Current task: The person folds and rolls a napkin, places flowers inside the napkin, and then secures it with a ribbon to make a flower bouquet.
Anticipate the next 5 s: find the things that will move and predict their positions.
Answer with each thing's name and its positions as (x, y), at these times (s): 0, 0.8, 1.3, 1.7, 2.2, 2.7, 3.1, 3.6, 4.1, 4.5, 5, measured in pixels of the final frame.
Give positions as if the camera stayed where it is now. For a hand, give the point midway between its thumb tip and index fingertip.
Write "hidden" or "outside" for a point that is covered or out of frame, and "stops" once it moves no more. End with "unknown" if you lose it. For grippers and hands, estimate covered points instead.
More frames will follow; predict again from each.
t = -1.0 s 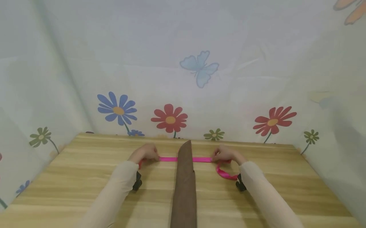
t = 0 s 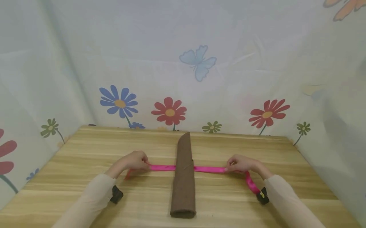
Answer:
pink ribbon: (196, 168) (196, 168) (196, 167) (195, 166) (195, 165) (192, 159) (186, 157) (183, 156) (184, 156) stops
left hand: (145, 167) (136, 160) (133, 152) (134, 151) (137, 149) (140, 151) (140, 151) (144, 142) (175, 127) (204, 132) (203, 143)
right hand: (223, 169) (239, 161) (242, 153) (233, 144) (203, 130) (169, 133) (159, 141) (182, 143) (219, 150) (232, 153) (235, 154)

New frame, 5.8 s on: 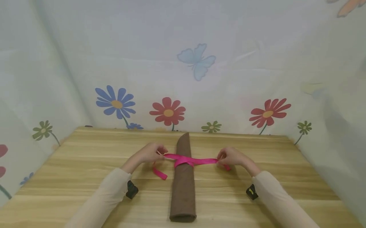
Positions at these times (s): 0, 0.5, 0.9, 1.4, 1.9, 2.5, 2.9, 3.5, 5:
right hand: (213, 160) (214, 162) (210, 159) (201, 151) (192, 144) (186, 139) (182, 143) (183, 152) unknown

